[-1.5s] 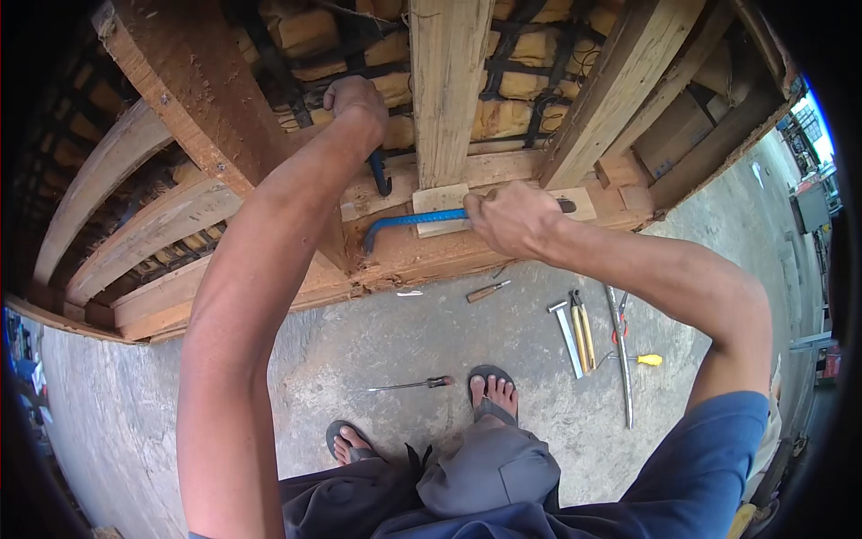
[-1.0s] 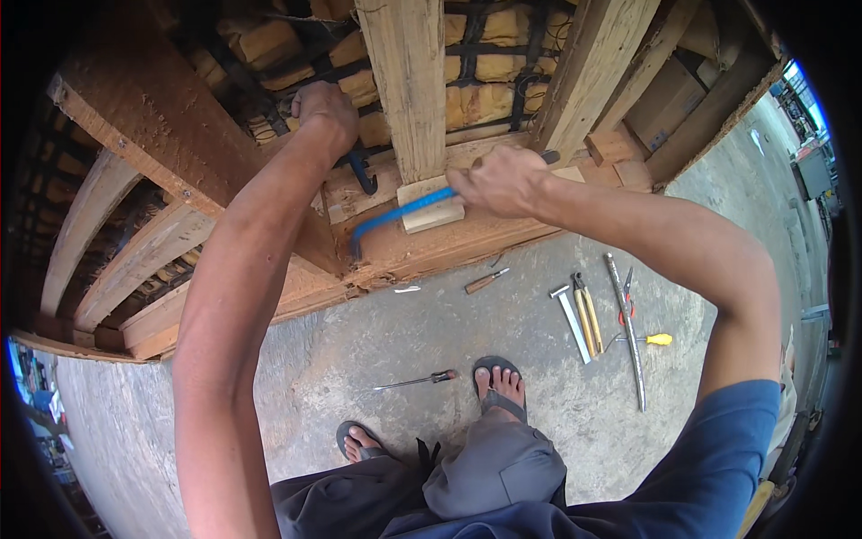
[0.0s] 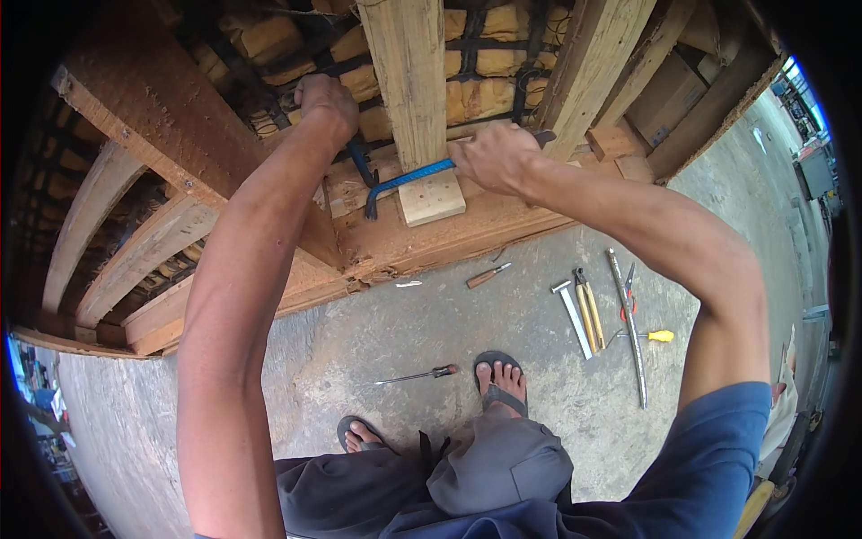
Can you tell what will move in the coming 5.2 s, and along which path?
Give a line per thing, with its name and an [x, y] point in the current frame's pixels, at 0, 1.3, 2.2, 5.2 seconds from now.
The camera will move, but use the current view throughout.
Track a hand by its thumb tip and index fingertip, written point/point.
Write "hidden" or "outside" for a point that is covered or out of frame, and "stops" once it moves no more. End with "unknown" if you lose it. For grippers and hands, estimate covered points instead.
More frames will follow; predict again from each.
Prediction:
bright blue crowbar: [447, 164] [427, 183] [482, 321] [559, 307]
dark blue crowbar: [350, 141] [342, 140] [332, 148] [361, 136]
left hand: [334, 123]/[330, 122] [325, 122]/[319, 124] [322, 146]/[313, 136] [342, 139]/[332, 137]
right hand: [468, 239]/[477, 220] [444, 196]/[460, 170] [514, 353]/[523, 357] unknown

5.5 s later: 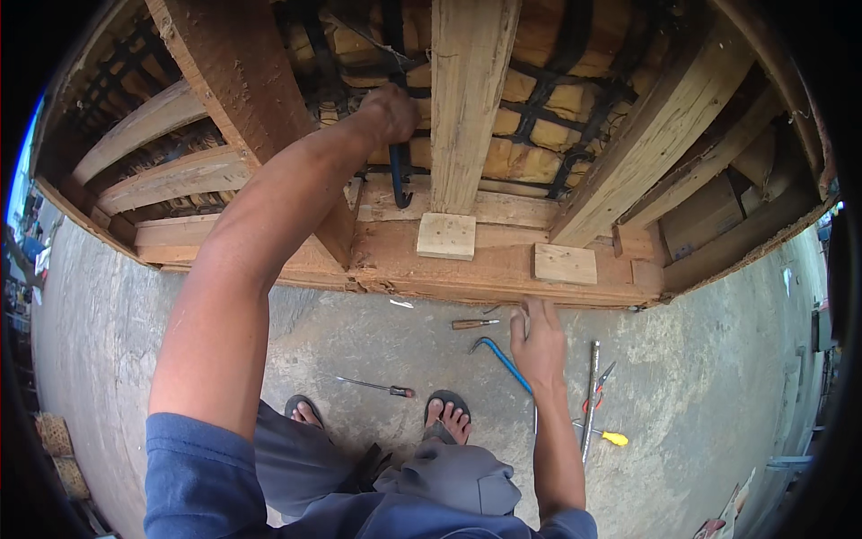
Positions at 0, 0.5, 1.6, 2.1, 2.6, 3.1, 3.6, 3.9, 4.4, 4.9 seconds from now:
bright blue crowbar: [519, 375] [493, 372] [388, 319] [408, 287] [404, 275] [401, 280] [398, 282] [394, 280] [398, 278] [395, 285]
dark blue crowbar: [395, 148] [400, 148] [399, 149] [400, 150] [397, 152] [387, 155] [391, 165] [385, 164] [391, 161] [383, 167]
left hand: [401, 124]/[396, 123] [405, 117]/[399, 123] [412, 113]/[404, 121] [410, 114]/[401, 120] [397, 123]/[392, 125] [395, 152]/[380, 129] [385, 155]/[382, 128] [386, 160]/[383, 129] [388, 152]/[386, 122] [384, 145]/[382, 128]
right hand: [520, 320]/[529, 304] [498, 394]/[505, 388] [396, 344]/[392, 309] [403, 310]/[415, 289] [397, 298]/[407, 284] [394, 318]/[409, 314] [394, 320]/[406, 312] stops

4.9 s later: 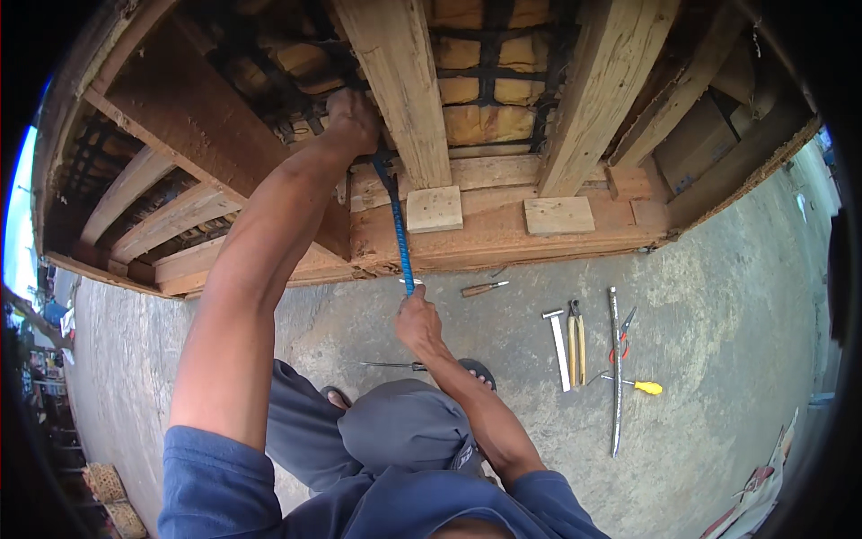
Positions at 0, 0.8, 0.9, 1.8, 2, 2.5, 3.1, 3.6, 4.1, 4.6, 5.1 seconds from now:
bright blue crowbar: [405, 263] [410, 258] [404, 254] [412, 259] [413, 264] [414, 253] [474, 292] [491, 279] [504, 271] [498, 252] [364, 143]
dark blue crowbar: [372, 154] [377, 145] [373, 142] [382, 154] [386, 157] [377, 139] [377, 132] [386, 186] [415, 244] [411, 245] [384, 256]
left hand: [367, 134]/[363, 118] [370, 134]/[356, 120] [370, 133]/[357, 118] [369, 134]/[366, 118] [370, 140]/[367, 122] [371, 137]/[364, 115] [373, 114]/[376, 106] [382, 186]/[387, 163] [412, 231]/[409, 211] [428, 262]/[434, 270] [393, 260]/[402, 276]
right hand: [407, 301]/[421, 291] [399, 285]/[412, 290] [393, 281]/[403, 291] [414, 290]/[424, 285] [410, 293]/[423, 289] [414, 284]/[425, 282] [464, 341]/[472, 354] [466, 334]/[469, 340] [479, 312]/[478, 320] [472, 278]/[468, 269] [342, 91]/[352, 106]

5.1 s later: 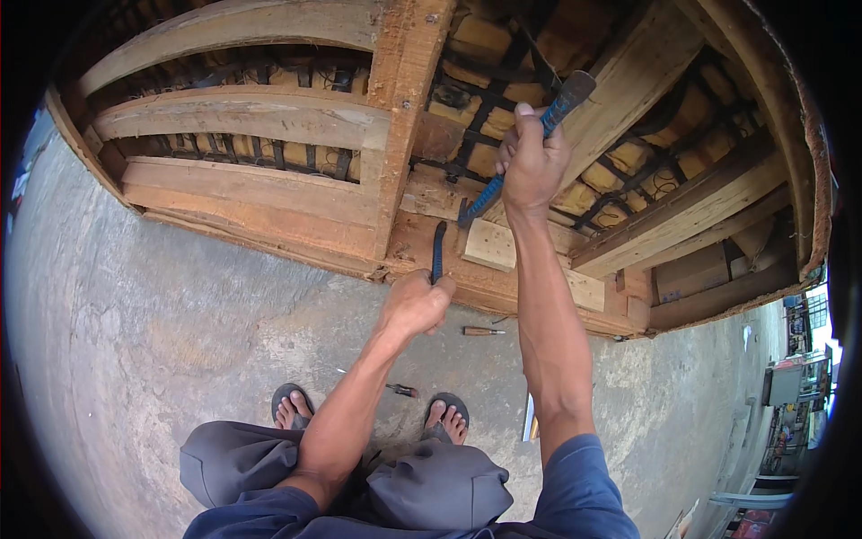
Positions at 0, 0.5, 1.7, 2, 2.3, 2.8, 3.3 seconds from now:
bright blue crowbar: [516, 164] [484, 158] [480, 140] [485, 131] [490, 134] [482, 152] [449, 148]
dark blue crowbar: [436, 272] [443, 271] [461, 250] [468, 238] [468, 238] [463, 239] [441, 231]
left hand: [449, 280]/[443, 298] [457, 279]/[450, 293] [476, 257]/[474, 281] [496, 239]/[496, 268] [493, 241]/[491, 269] [488, 251]/[487, 275] [474, 226]/[479, 254]
right hand: [527, 106]/[524, 125] [511, 85]/[504, 97] [502, 69]/[496, 73] [499, 44]/[495, 57] [504, 53]/[510, 68] [501, 71]/[498, 85] [462, 69]/[461, 77]

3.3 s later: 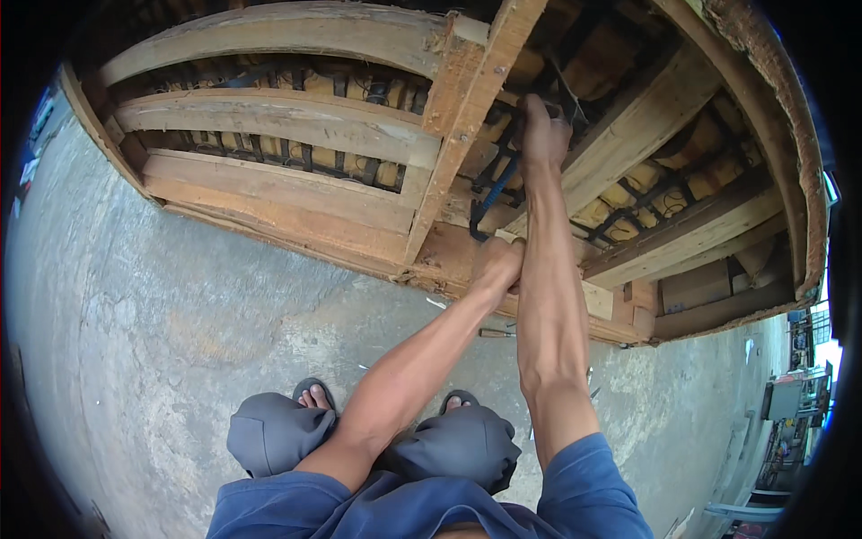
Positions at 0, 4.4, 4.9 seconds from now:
bright blue crowbar: [508, 172] [494, 370] [519, 433]
dark blue crowbar: [492, 248] [411, 318] [411, 318]
right hand: [526, 99]/[523, 106] [494, 423]/[504, 421] [501, 468]/[501, 473]

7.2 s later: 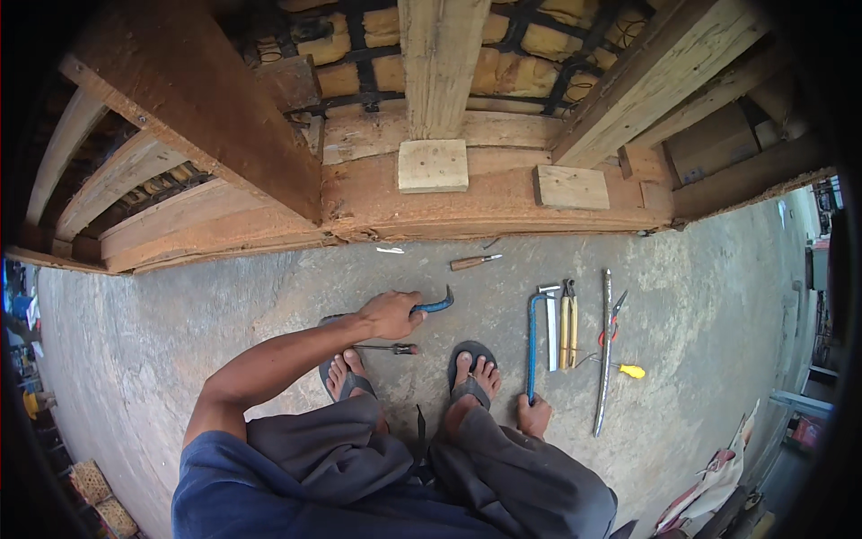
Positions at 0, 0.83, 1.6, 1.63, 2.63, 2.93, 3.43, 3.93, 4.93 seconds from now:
dark blue crowbar: [393, 313] [351, 367] [354, 363] [353, 362] [421, 278] [411, 301] [396, 314] [380, 321] [393, 326]
left hand: [429, 315]/[420, 308] [388, 378]/[375, 371] [386, 373]/[375, 367] [385, 373]/[375, 366] [473, 301]/[455, 300] [442, 314]/[439, 310] [426, 325]/[416, 324] [412, 331]/[403, 329] [438, 345]/[431, 337]

